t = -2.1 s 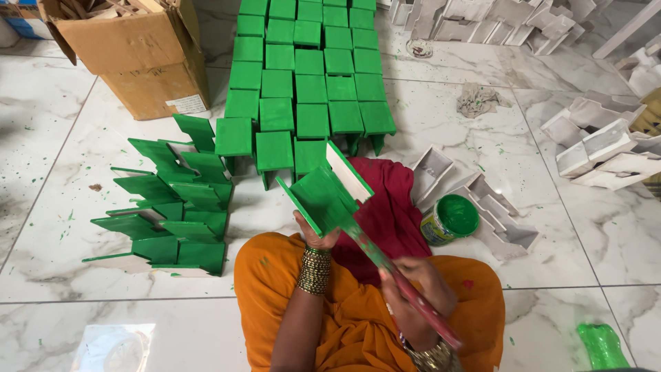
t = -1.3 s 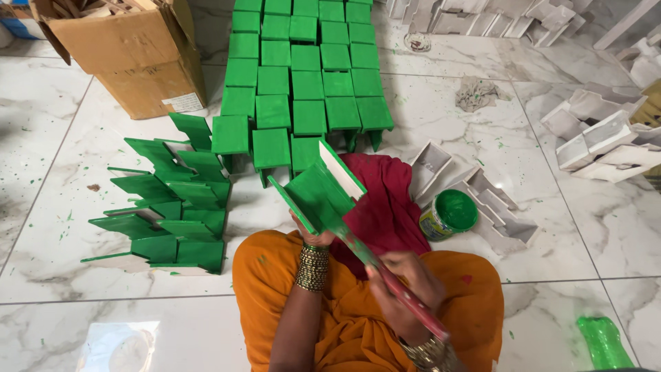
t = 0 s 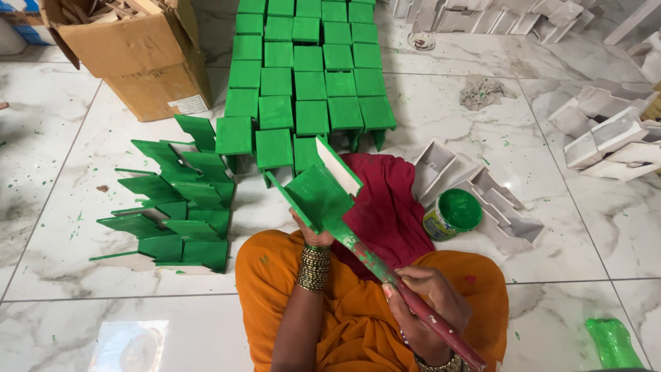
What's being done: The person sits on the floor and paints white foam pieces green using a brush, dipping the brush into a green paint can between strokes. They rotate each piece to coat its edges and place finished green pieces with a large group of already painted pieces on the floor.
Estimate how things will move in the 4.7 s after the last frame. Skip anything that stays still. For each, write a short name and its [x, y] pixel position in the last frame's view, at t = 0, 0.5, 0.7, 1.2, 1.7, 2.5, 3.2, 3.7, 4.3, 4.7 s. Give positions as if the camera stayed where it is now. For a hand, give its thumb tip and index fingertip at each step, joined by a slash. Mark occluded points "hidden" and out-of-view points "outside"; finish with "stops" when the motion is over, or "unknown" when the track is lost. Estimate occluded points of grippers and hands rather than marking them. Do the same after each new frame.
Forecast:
partly green-painted white foam piece: [315, 190] [323, 166] [323, 172] [327, 180] [328, 182] [337, 171] [334, 174] [322, 172] [329, 170] [342, 168]
red-handled paintbrush: [398, 287] [488, 236] [519, 222] [489, 221] [509, 231] [520, 245] [503, 227] [489, 222] stops
green plastic bottle: [616, 349] [616, 349] [616, 349] [616, 349] [616, 349] [616, 349] [616, 349] [614, 347] [578, 340] [422, 293]
left hand: [289, 205]/[315, 185] [296, 193]/[310, 181] [295, 197]/[309, 185] [297, 204]/[309, 193] [301, 200]/[315, 192] [310, 192]/[320, 181] [308, 193]/[319, 183] [296, 194]/[307, 184] [304, 189]/[320, 179] [316, 186]/[331, 176]
right hand: [389, 284]/[408, 283] [486, 243]/[500, 242] [502, 225]/[515, 225] [463, 228]/[472, 227] [498, 237]/[507, 238] [525, 245]/[529, 246] [488, 222]/[498, 218] [563, 339]/[648, 351] [537, 312]/[565, 312] [473, 298]/[432, 284]

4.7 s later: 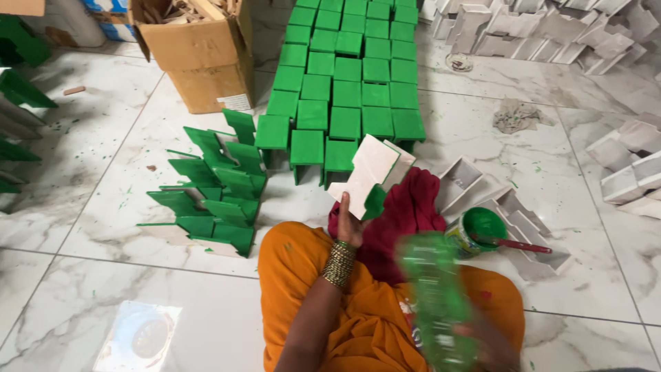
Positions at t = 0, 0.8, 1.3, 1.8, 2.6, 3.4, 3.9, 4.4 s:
partly green-painted white foam piece: [370, 178] [376, 180] [360, 181] [353, 190] stops
red-handled paintbrush: [510, 244] [510, 244] [510, 244] [509, 248] [561, 277] [586, 290] [557, 281] [571, 292]
green plastic bottle: [438, 302] [129, 253] [129, 253] hidden hidden hidden hidden hidden
left hand: [342, 192]/[358, 184] [348, 195]/[364, 188] [335, 200]/[354, 192] [327, 207]/[339, 199] stops
right hand: [492, 324]/[449, 303] [216, 334]/[190, 312] [576, 264]/[591, 263] [497, 241]/[509, 239] [569, 288]/[570, 289] [598, 309]/[602, 309] [546, 308]/[553, 295] [564, 326]/[570, 311]

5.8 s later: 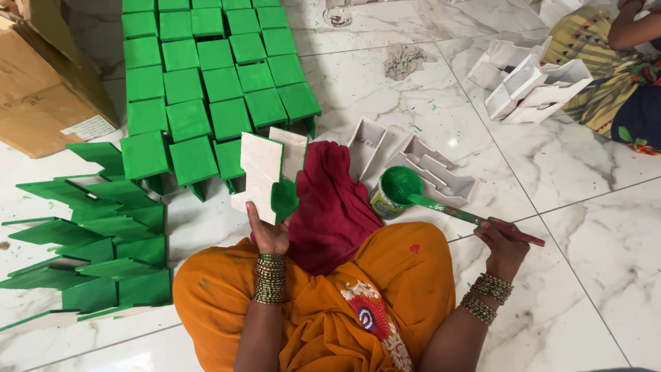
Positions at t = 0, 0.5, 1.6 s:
red-handled paintbrush: [475, 219] [488, 225] [322, 213]
right hand: [484, 222]/[491, 220] [498, 227]/[508, 223] [319, 218]/[325, 211]

